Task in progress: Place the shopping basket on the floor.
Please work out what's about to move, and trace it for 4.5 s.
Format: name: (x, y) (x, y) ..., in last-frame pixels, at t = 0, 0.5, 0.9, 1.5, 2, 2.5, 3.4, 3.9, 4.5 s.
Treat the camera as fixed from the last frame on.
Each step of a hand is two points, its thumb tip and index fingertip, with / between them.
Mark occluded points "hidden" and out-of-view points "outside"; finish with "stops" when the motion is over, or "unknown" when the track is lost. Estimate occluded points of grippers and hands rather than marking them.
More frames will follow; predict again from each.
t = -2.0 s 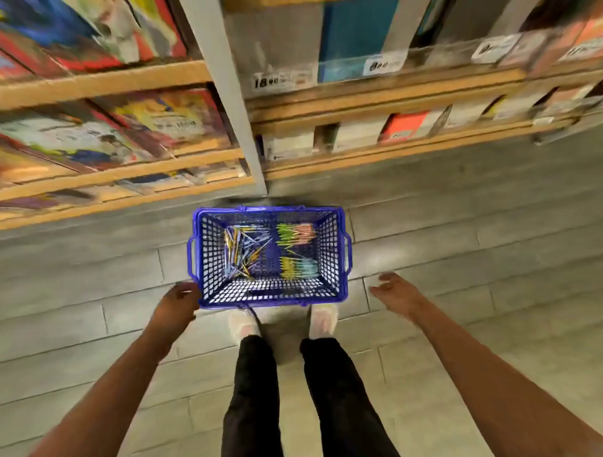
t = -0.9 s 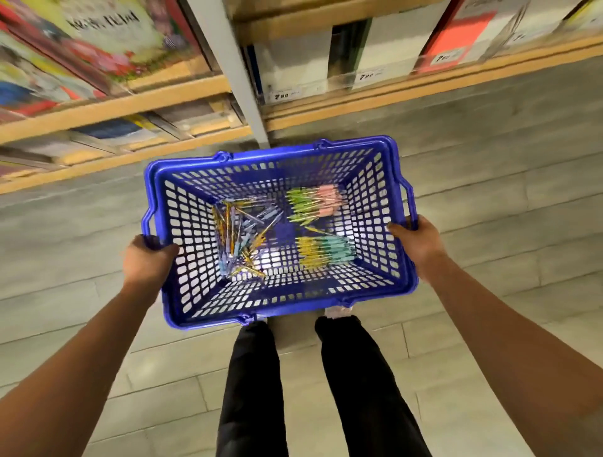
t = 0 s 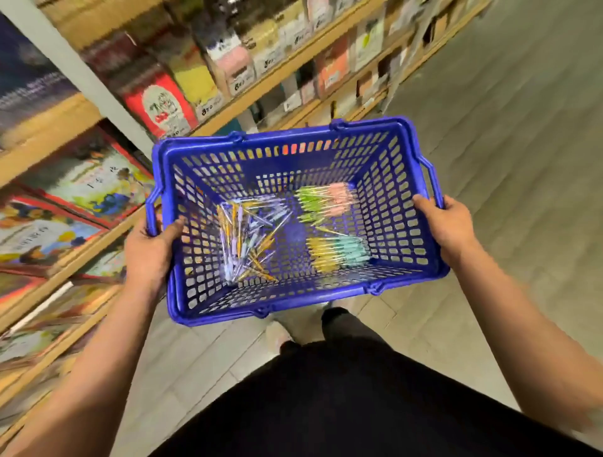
blue shopping basket: (297, 221) (441, 170) (539, 128) outside outside outside outside outside outside
left hand: (184, 224)/(180, 217) (335, 111)/(333, 116) (445, 58)/(451, 55) outside outside outside outside outside outside
right hand: (413, 197)/(418, 202) (559, 208)/(553, 217) outside outside outside outside outside outside outside

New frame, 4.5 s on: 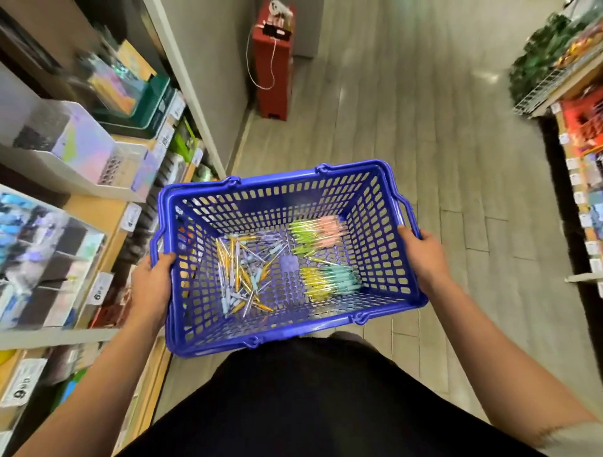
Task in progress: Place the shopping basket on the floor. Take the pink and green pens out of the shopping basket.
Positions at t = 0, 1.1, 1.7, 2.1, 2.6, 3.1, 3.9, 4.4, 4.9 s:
blue shopping basket: (289, 257) (226, 213) (237, 250) (236, 255) stops
large bunch of pink and green pens: (317, 234) (317, 234) (317, 234) (317, 234) (317, 234) (317, 234) (317, 234) (317, 234) (229, 254)
left hand: (174, 254)/(179, 256) (187, 282)/(181, 292) (218, 314)/(219, 314) (219, 310)/(217, 311) (215, 303)/(214, 301) (216, 302)/(216, 299) (231, 269)/(232, 267) (239, 260)/(239, 257) (229, 261)/(233, 259)
right hand: (399, 221)/(400, 231) (242, 132)/(250, 133) (249, 190)/(250, 190) (250, 204)/(249, 203) (245, 213)/(245, 211) (248, 214)/(248, 212) (246, 230)/(246, 231) (248, 244)/(241, 243) (235, 246)/(222, 248)

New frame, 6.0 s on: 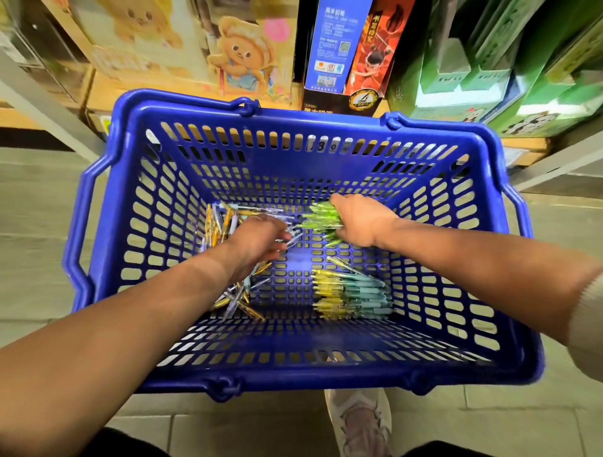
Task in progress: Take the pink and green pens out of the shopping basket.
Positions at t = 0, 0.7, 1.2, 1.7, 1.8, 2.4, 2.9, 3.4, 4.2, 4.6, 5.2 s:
large bunch of pink and green pens: (328, 219) (281, 235) (278, 231) (274, 227) (271, 224) (270, 230) (268, 230) (269, 229) (281, 230) (281, 224) (273, 224)
small bunch of pink and green pens: hidden (361, 212) (361, 212) (361, 212) (361, 212) (338, 240) (341, 234) (333, 224) (297, 219) hidden hidden
left hand: (286, 220)/(287, 225) (295, 197)/(313, 215) (292, 206)/(305, 218) (293, 206)/(301, 213) (293, 209)/(295, 216) (291, 221)/(293, 224) (289, 219)/(292, 221) (293, 219)/(295, 224) (293, 192)/(312, 218) (293, 194)/(308, 217) (290, 199)/(297, 214)
right hand: (335, 229)/(338, 216) (273, 237)/(281, 230) (291, 208)/(286, 208) (293, 200)/(290, 196) (310, 200)/(307, 201) (368, 238)/(335, 217) (347, 241)/(342, 223) (306, 204)/(310, 218) (283, 170)/(279, 195) (283, 174)/(278, 209) (288, 194)/(287, 199)

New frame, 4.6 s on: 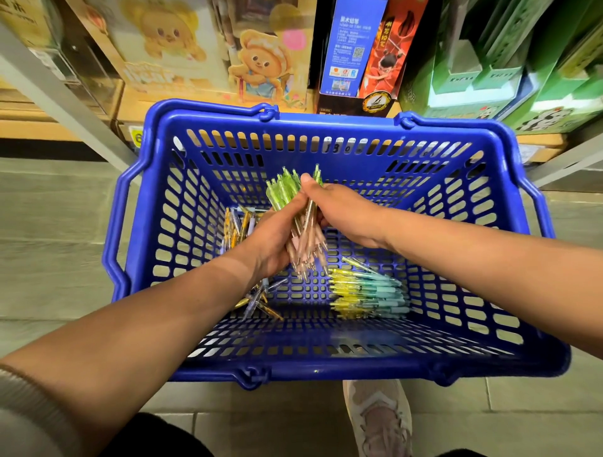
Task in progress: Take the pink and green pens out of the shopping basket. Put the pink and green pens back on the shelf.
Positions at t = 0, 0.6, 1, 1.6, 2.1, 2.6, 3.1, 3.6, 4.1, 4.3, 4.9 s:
large bunch of pink and green pens: (299, 223) (291, 224) (291, 221) (289, 216) (284, 219) (267, 243) hidden hidden hidden hidden hidden
pink and green pen: hidden (314, 218) (324, 226) (342, 217) (325, 209) (308, 226) hidden hidden hidden hidden hidden
left hand: (310, 195)/(324, 217) (307, 199)/(314, 214) (304, 188)/(316, 212) (309, 191)/(315, 205) (305, 206)/(308, 212) (288, 224)/(297, 228) unknown
right hand: (301, 175)/(296, 209) (305, 195)/(304, 200) (302, 195)/(301, 191) (314, 197)/(302, 191) (310, 185)/(304, 185) (301, 207)/(295, 202) unknown

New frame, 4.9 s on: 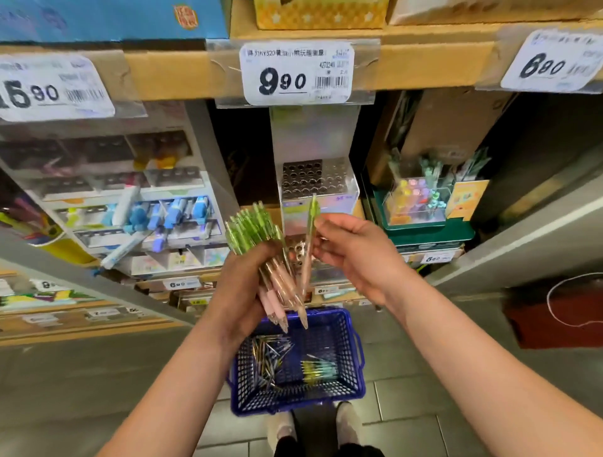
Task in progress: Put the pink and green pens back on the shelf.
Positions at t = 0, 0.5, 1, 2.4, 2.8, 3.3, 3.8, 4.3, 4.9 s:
large bunch of pink and green pens: (268, 265) (260, 241) (261, 244) (271, 241) (267, 242) (267, 240) (268, 241) (274, 245) (278, 244)
pink and green pen: (309, 245) (306, 140) (282, 152) (283, 157) stops
pink and green pen: hidden hidden hidden (293, 211) (310, 159) (296, 139) (292, 155) stops
pink and green pen: hidden hidden hidden hidden hidden hidden hidden (286, 208) (319, 149)
left hand: (283, 249)/(292, 248) (271, 227)/(276, 225) (273, 230)/(279, 229) (287, 226)/(295, 224) (284, 227)/(290, 225) (283, 224)/(289, 222) (283, 229)/(287, 227) (290, 227)/(298, 223) (294, 226)/(297, 227)
right hand: (319, 227)/(312, 225) (321, 132)/(319, 133) (292, 141)/(292, 140) (287, 188)/(289, 187) (321, 140)/(321, 133) (302, 132)/(300, 128) (295, 143)/(296, 143) (282, 203)/(287, 215) (330, 133)/(329, 128)

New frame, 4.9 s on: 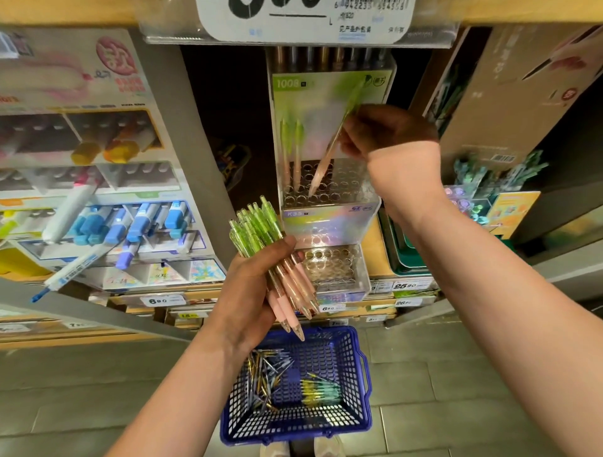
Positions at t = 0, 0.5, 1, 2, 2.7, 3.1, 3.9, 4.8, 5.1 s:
large bunch of pink and green pens: (274, 267) (278, 268) (273, 266) (272, 261) (266, 268) (263, 266) (255, 264) (263, 270) (262, 271)
pink and green pen: (334, 143) (316, 131) (310, 156) (311, 145) stops
pink and green pen: hidden hidden hidden (312, 181) (285, 161) stops
pink and green pen: hidden hidden hidden hidden hidden hidden (287, 219) (302, 131) (300, 145)
left hand: (296, 245)/(300, 246) (299, 246)/(305, 246) (296, 242)/(300, 240) (293, 241)/(301, 239) (288, 243)/(291, 240) (286, 239)/(294, 238) (278, 239)/(287, 238) (287, 245)/(294, 242) (287, 245)/(294, 243)
right hand: (348, 124)/(347, 117) (325, 117)/(318, 120) (316, 142)/(313, 156) (325, 152)/(325, 151) (294, 147)/(293, 143) (297, 168)/(293, 169) (293, 199)/(290, 190) (313, 108)/(311, 107) (310, 125)/(308, 123)

